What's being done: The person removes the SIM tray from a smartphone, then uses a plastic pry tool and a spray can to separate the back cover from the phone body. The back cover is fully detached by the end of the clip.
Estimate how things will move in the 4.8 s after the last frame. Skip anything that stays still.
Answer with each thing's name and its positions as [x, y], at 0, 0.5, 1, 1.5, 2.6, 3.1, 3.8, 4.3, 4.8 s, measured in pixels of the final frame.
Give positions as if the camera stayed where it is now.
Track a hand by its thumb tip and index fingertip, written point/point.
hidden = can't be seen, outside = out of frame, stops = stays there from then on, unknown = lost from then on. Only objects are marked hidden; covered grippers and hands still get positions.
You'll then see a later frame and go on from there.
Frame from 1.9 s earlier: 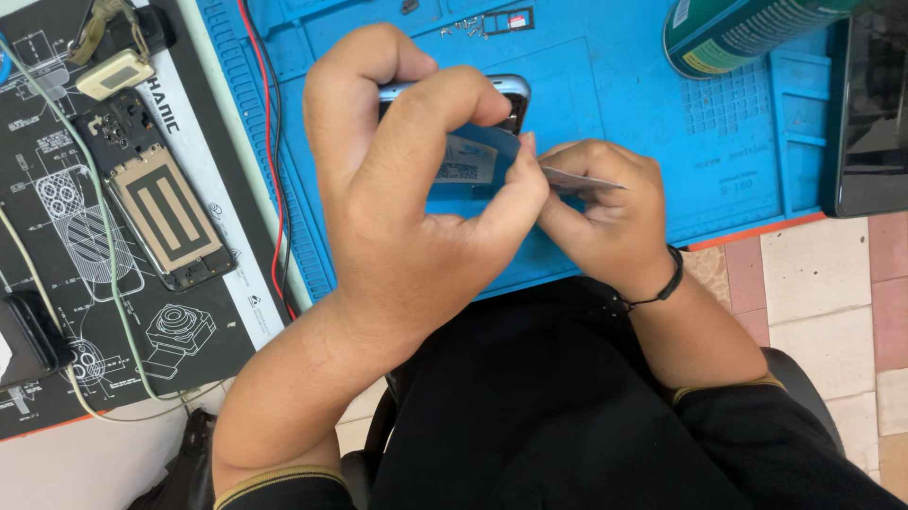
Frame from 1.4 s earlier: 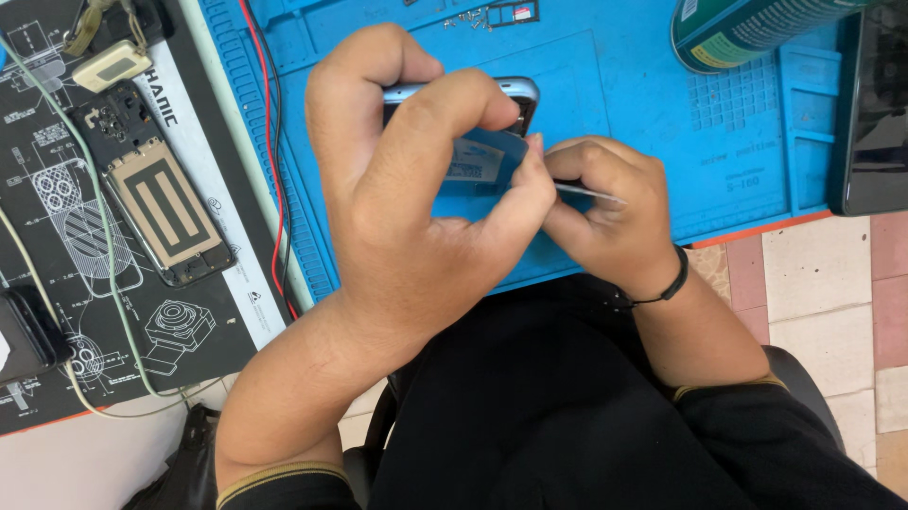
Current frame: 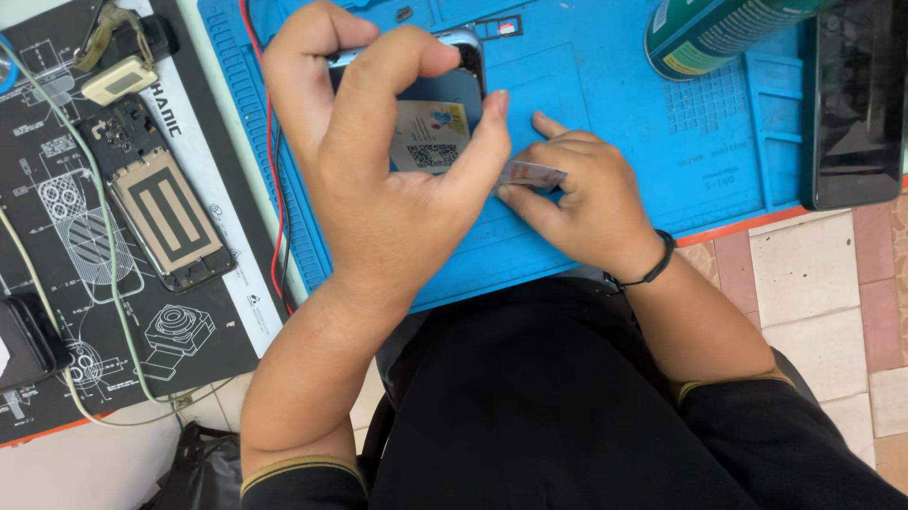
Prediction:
blue smartphone: [423, 111] [399, 128] [439, 148] [514, 183] [453, 242] [451, 241] [452, 241] [452, 239] [449, 246]
white plastic card: [531, 174] [539, 180] [639, 149] [675, 156] [619, 240] [610, 240] [616, 243] [621, 246] [598, 267]
left hand: [484, 101]/[437, 77] [462, 138]/[406, 104] [494, 177]/[384, 100] [541, 219]/[534, 134] [523, 228]/[498, 230] [524, 223]/[499, 229] [522, 222]/[496, 228] [523, 222]/[495, 228] [525, 245]/[508, 241]
right hand: [502, 193]/[511, 179] [502, 194]/[512, 186] [588, 178]/[581, 166] [633, 183]/[611, 146] [584, 253]/[578, 216] [580, 250]/[566, 211] [580, 254]/[574, 217] [573, 258]/[570, 218] [565, 265]/[561, 226]

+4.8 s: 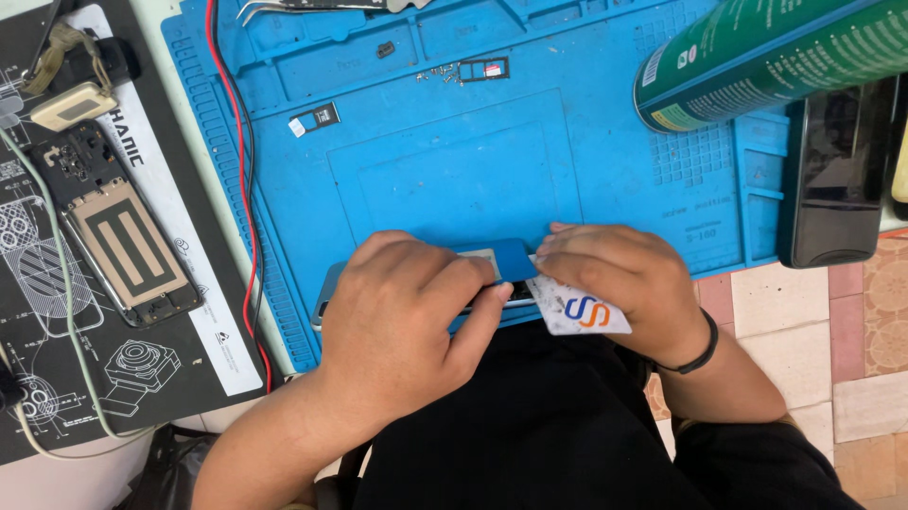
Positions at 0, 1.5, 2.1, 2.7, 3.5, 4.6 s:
white plastic card: [579, 305] [572, 297] [573, 299] [572, 294] [577, 295] [565, 282]
green spray can: [777, 54] [777, 310] [689, 309] [819, 268] [764, 55] [764, 55]
left hand: [506, 288]/[488, 283] [505, 324]/[491, 310] [507, 324]/[492, 310] [508, 318]/[495, 304] [513, 298]/[492, 286] [520, 280]/[481, 268]
right hand: [546, 300]/[544, 262] [728, 343]/[772, 230] [666, 366]/[642, 263] [771, 298]/[814, 204] [670, 317]/[668, 246] [546, 283]/[548, 247]

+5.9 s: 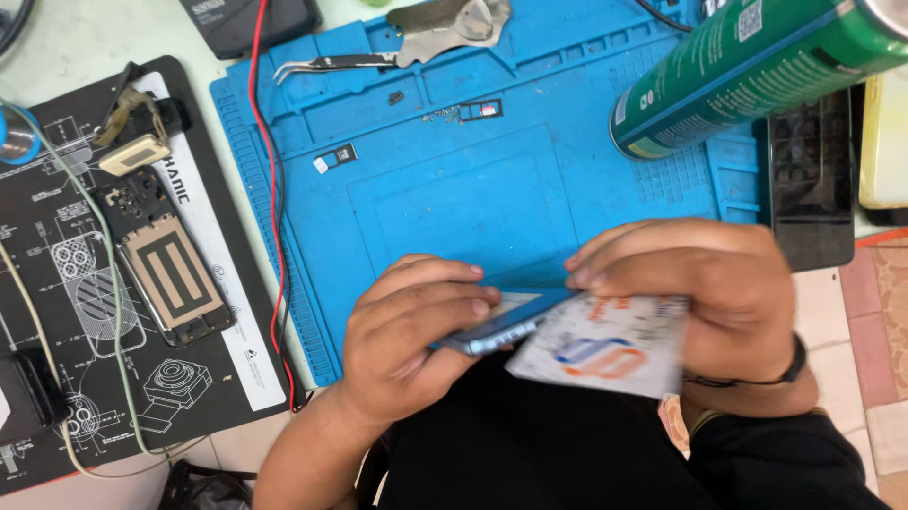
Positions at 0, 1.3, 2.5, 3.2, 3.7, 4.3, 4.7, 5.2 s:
blue smartphone: [497, 315] [416, 340] [420, 360] [409, 359] [418, 362] [433, 361] [429, 366] [416, 397]
white plastic card: [603, 344] [494, 406] [618, 405] [559, 444] [528, 386] [528, 347] [537, 362] [521, 389]
left hand: [497, 329]/[480, 306] [491, 382]/[382, 367] [465, 406]/[411, 430] [442, 390]/[390, 430] [430, 386]/[425, 377] [391, 383]/[444, 350] [386, 405]/[437, 369] outside/[412, 421]
right hand: [591, 338]/[605, 280] [501, 411]/[496, 339] [527, 387]/[535, 353] [508, 428]/[495, 373] [485, 376]/[490, 332] [492, 346]/[499, 307] [500, 357]/[499, 315] [488, 370]/[489, 339]

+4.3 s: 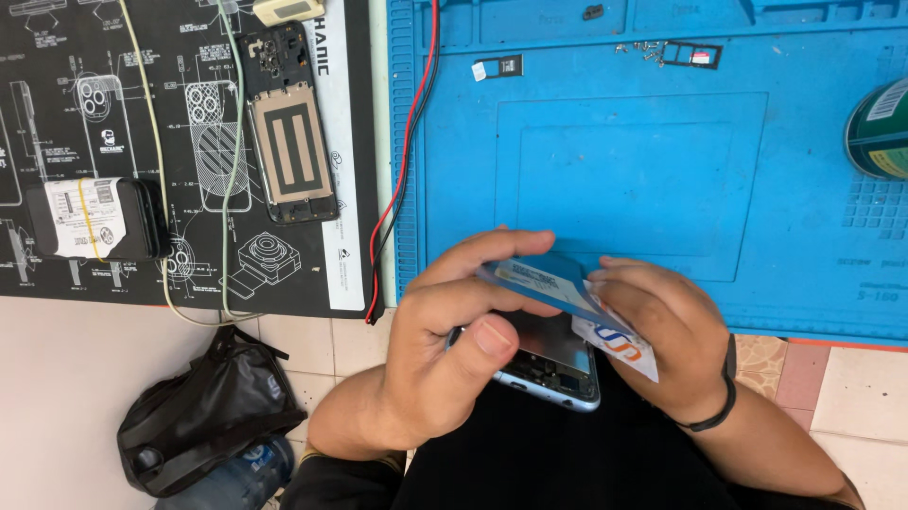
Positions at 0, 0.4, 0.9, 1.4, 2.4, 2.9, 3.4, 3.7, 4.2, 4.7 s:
blue smartphone: [539, 326] [535, 329] [498, 352] [504, 347] [516, 336] [515, 332] [517, 351] [528, 356] stops
white plastic card: [617, 340] [623, 359] [596, 380] [595, 362] [621, 310] [622, 312] [643, 335] [651, 393] [652, 381] [658, 384]
left hand: [503, 336]/[543, 316] [495, 357]/[530, 333] [436, 460]/[479, 372] [445, 453]/[502, 347] [506, 416]/[512, 280] [509, 407]/[519, 270] [500, 458]/[504, 287] [502, 467]/[523, 333] [519, 419]/[520, 331] [522, 414]/[520, 329]
right hand: [574, 326]/[600, 289] [580, 339]/[598, 297] [562, 348]/[578, 318] [562, 339]/[579, 303] [598, 309]/[595, 283] [598, 308]/[597, 284] [607, 335]/[608, 296] [596, 360]/[601, 320] [594, 358]/[603, 314] [599, 362]/[610, 320]

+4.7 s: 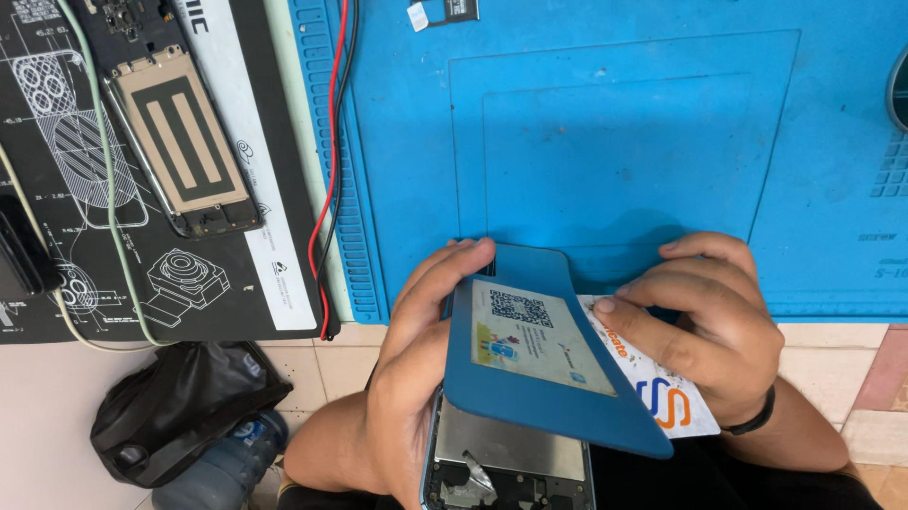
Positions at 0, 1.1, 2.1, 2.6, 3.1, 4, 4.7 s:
blue smartphone: [519, 371] [514, 374] [504, 382] [500, 377] [501, 379] [492, 374] [472, 370]
white plastic card: [653, 375] [638, 374] [617, 308] [623, 294] [609, 277] [590, 322] [599, 304]
left hand: [509, 446]/[499, 330] [516, 490]/[501, 335] outside/[482, 295] outside/[476, 300] [507, 500]/[489, 286] [504, 426]/[480, 218] [431, 491]/[439, 242]
right hand: [588, 351]/[598, 307] [587, 318]/[587, 286] [579, 298]/[579, 258] [575, 302]/[578, 254] [575, 277]/[581, 253] [576, 309]/[568, 272] [566, 293]/[570, 261]

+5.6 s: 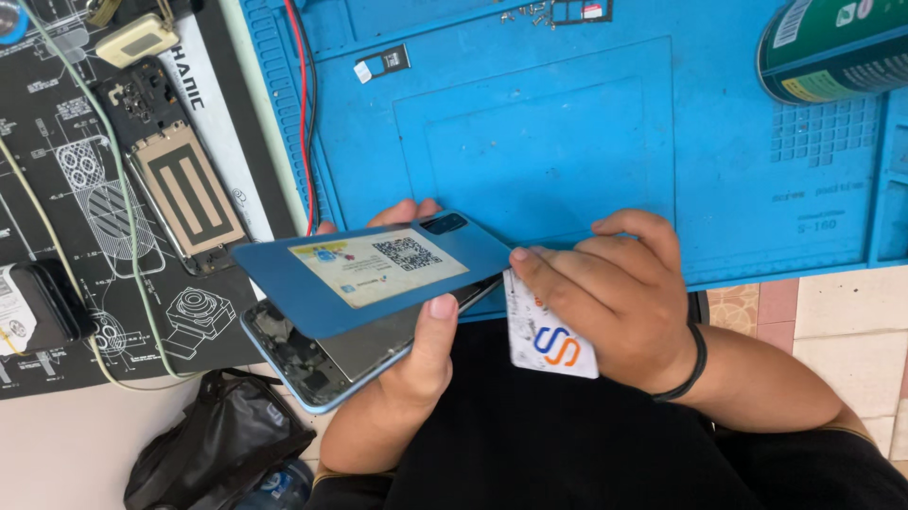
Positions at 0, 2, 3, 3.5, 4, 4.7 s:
blue smartphone: [376, 305] [380, 272] [385, 272] [384, 272] [381, 270] [391, 269]
white plastic card: [548, 326] [574, 289] [582, 259] [560, 243] [560, 243] [523, 219]
green spray can: [837, 50] outside [725, 272] outside outside outside
left hand: [448, 294]/[356, 215] [423, 266]/[332, 199] [439, 257]/[334, 199] [435, 255]/[333, 199] [437, 253]/[325, 196] [455, 259]/[338, 181]
right hand: [524, 285]/[512, 253] [850, 292]/outside [679, 323]/[641, 245] [870, 97]/outside [780, 175]/[864, 123] [529, 241]/[523, 230]

